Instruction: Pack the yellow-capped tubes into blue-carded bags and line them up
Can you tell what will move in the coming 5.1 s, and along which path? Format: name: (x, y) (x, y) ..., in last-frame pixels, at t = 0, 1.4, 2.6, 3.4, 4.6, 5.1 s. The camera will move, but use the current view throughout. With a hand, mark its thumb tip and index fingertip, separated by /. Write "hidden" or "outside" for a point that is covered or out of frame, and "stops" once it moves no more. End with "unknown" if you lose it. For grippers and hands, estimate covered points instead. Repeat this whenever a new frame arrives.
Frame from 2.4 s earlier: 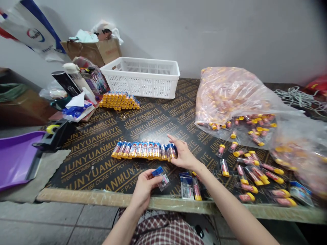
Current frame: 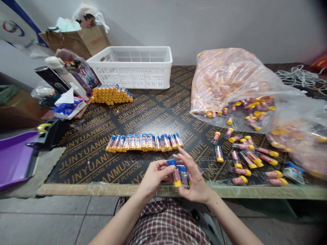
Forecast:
yellow-capped pink tube: (175, 175) (162, 142) hidden hidden hidden hidden
yellow-capped pink tube: hidden (194, 164) (192, 163) (177, 171) (180, 179) (155, 140)
clear blue-topped sleeve: (174, 171) (162, 140) hidden hidden hidden hidden
clear blue-topped sleeve: hidden (181, 174) (169, 161) (169, 163) (178, 175) (155, 138)
left hand: (177, 167)/(177, 165) (166, 136)/(158, 131) (172, 162)/(165, 156) (165, 154)/(165, 159) (184, 171)/(178, 170) (161, 133)/(153, 129)
right hand: (181, 183)/(177, 157) (199, 163)/(202, 149) (200, 174)/(198, 168) (189, 184)/(182, 176) (185, 190)/(184, 161) (193, 169)/(195, 154)

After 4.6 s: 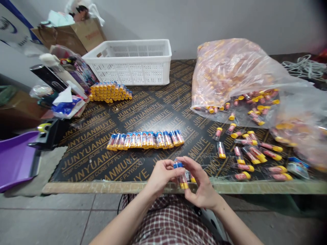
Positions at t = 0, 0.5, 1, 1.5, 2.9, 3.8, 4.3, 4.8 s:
yellow-capped pink tube: (181, 176) (155, 138) hidden hidden hidden hidden hidden hidden
yellow-capped pink tube: (193, 178) (193, 178) (202, 166) (208, 163) (183, 174) (181, 175) (147, 138) hidden
clear blue-topped sleeve: (180, 172) (155, 135) hidden hidden hidden hidden hidden hidden
clear blue-topped sleeve: hidden (182, 171) (182, 171) (181, 168) (179, 169) (180, 171) (147, 136) hidden
left hand: (186, 169)/(180, 167) (162, 131)/(153, 127) (178, 165)/(176, 165) (176, 162)/(173, 164) (184, 170)/(183, 167) (185, 170)/(183, 171) (152, 132)/(144, 128) (179, 165)/(178, 165)
right hand: (187, 187)/(185, 158) (195, 166)/(197, 151) (198, 165)/(198, 154) (204, 165)/(204, 162) (188, 181)/(188, 159) (187, 186)/(182, 157) (194, 165)/(196, 146) (216, 153)/(218, 144)

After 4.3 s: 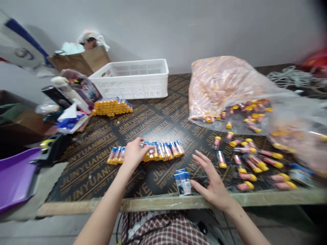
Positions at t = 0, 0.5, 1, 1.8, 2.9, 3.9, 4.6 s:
yellow-capped pink tube: (221, 159) (219, 161) (205, 174) (192, 181) (186, 194) (138, 151) hidden
yellow-capped pink tube: (217, 142) (217, 142) (217, 142) (217, 142) (217, 142) (215, 143) (202, 171)
clear blue-topped sleeve: (183, 183) (183, 183) (182, 182) (170, 170) (184, 189) (138, 148) hidden
left hand: (151, 144)/(144, 140) (180, 177)/(178, 177) (177, 175)/(175, 176) (166, 164)/(166, 168) (190, 189)/(190, 186) (144, 143)/(136, 141) (176, 176)/(175, 177)
right hand: (194, 176)/(194, 156) (216, 162)/(217, 153) (202, 174)/(200, 172) (199, 192)/(195, 181) (193, 207)/(187, 174) (214, 144)/(214, 135) (202, 174)/(201, 169)

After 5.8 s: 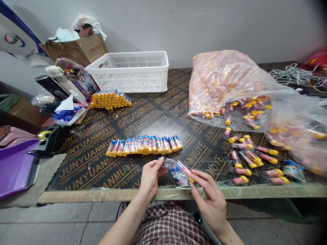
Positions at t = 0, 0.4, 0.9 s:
yellow-capped pink tube: (185, 171) (178, 173) (182, 184)
clear blue-topped sleeve: (170, 163) (171, 167) (180, 179)
left hand: (165, 158)/(165, 163) (167, 159)/(166, 163) (185, 177)/(184, 178)
right hand: (194, 184)/(189, 175) (190, 188)/(182, 180) (189, 195)/(183, 167)

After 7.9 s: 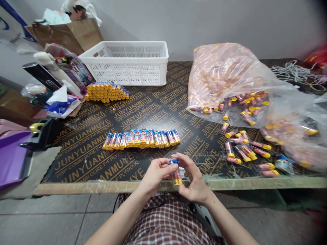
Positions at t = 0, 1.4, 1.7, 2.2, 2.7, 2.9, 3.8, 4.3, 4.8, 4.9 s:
yellow-capped pink tube: (234, 161) (234, 161) (234, 159) (203, 159) (184, 162) (183, 163) (172, 167) (178, 173) stops
clear blue-topped sleeve: hidden (177, 169) (175, 169) (174, 164) (164, 156) (165, 156) (167, 159) (176, 170) stops
left hand: (180, 166)/(178, 165) (172, 163)/(170, 162) (171, 162)/(170, 166) (172, 160)/(165, 159) (163, 151)/(162, 155) (161, 151)/(160, 156) (174, 161)/(173, 160) (180, 167)/(180, 167) stops
right hand: (182, 184)/(178, 156) (213, 156)/(213, 149) (240, 162)/(235, 158) (206, 162)/(205, 158) (192, 175)/(189, 165) (191, 177)/(188, 166) (180, 175)/(179, 162) (183, 183)/(175, 156) (184, 185)/(178, 157) (182, 186)/(177, 158)

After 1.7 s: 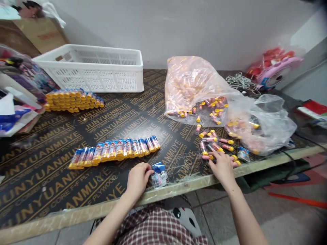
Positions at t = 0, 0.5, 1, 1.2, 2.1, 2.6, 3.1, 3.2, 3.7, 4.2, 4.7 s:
yellow-capped pink tube: (207, 157) (180, 162) (161, 170) (159, 171) (148, 178) (154, 182) (155, 182) (154, 182) (74, 157) hidden hidden
yellow-capped pink tube: (203, 148) (203, 148) (203, 148) (203, 148) (203, 148) (203, 148) (203, 148) (203, 148) (188, 144) (185, 158) (178, 162)
clear blue-topped sleeve: (157, 176) (155, 172) (144, 166) (145, 165) (146, 168) (156, 178) (157, 179) (156, 179) (81, 153) hidden hidden
left hand: (152, 170)/(152, 174) (152, 168)/(146, 168) (142, 161)/(142, 164) (140, 161)/(140, 165) (153, 169)/(153, 168) (158, 175)/(159, 174) (159, 176)/(160, 175) (160, 177)/(161, 175) (93, 148)/(87, 152) (139, 163)/(138, 163) (153, 171)/(153, 174)
right hand: (212, 159)/(209, 156) (184, 164)/(183, 160) (171, 180)/(168, 171) (171, 182)/(167, 173) (161, 183)/(156, 170) (164, 190)/(153, 164) (165, 193)/(157, 164) (163, 194)/(156, 165) (186, 146)/(187, 139) (187, 157)/(186, 151) (182, 164)/(180, 160)

